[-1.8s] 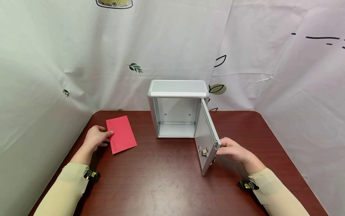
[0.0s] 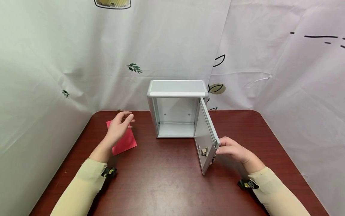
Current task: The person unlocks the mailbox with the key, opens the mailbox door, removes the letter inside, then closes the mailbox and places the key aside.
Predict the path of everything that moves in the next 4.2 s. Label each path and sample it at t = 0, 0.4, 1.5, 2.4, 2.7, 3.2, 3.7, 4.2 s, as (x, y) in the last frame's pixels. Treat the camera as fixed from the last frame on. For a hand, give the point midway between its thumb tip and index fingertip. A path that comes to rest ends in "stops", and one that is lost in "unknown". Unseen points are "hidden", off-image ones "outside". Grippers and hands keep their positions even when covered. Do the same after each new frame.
silver mailbox door: (206, 136) (206, 136) (205, 136) (200, 137) (197, 137) (192, 135) (189, 133) (183, 129)
bunch of black-headed keys: (213, 157) (213, 157) (213, 158) (206, 157) (201, 157) (193, 156) (187, 155) (178, 150)
left hand: (129, 115) (138, 113) (150, 113) stops
right hand: (212, 155) (212, 155) (211, 155) (204, 159) (200, 159) (191, 158) (183, 155) (174, 151)

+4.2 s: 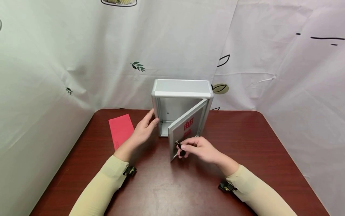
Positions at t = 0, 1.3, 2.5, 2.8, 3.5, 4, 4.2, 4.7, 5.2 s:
silver mailbox door: (187, 129) (182, 122) (182, 118) stops
bunch of black-headed keys: (181, 150) (171, 139) (168, 130) (168, 129) (168, 128) stops
right hand: (177, 150) (165, 137) (163, 127) stops

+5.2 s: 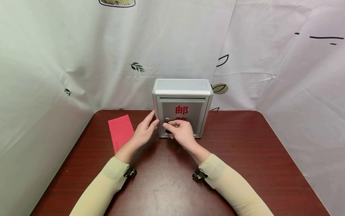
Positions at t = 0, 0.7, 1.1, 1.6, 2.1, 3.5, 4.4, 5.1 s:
bunch of black-headed keys: (167, 127) (167, 125) (167, 124) (167, 124) (167, 124) (168, 125) (165, 134) (174, 151)
right hand: (162, 125) (163, 125) (163, 125) (163, 125) (163, 125) (164, 126) (161, 136) (167, 149)

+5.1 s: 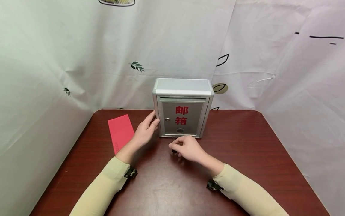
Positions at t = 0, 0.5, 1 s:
bunch of black-headed keys: (174, 151) (176, 157) (180, 158)
right hand: (167, 148) (170, 155) (176, 156)

